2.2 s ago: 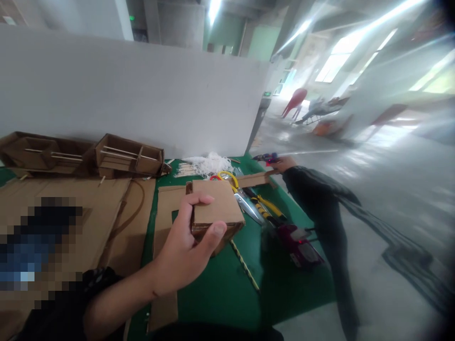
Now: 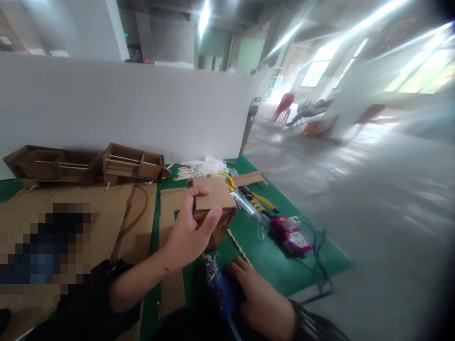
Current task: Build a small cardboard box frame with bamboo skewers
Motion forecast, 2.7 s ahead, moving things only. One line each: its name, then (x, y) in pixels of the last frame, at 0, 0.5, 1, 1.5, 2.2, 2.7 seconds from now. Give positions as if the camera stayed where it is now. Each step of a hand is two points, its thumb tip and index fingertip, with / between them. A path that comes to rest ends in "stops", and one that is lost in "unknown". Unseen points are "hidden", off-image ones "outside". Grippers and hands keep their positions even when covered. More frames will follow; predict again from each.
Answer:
blue hot glue gun: (221, 289) (217, 276) (220, 281) stops
right hand: (240, 302)/(223, 283) (229, 297)/(220, 275) (225, 295)/(215, 273) (221, 292)/(214, 270) (220, 291)/(215, 274) (220, 290)/(217, 278)

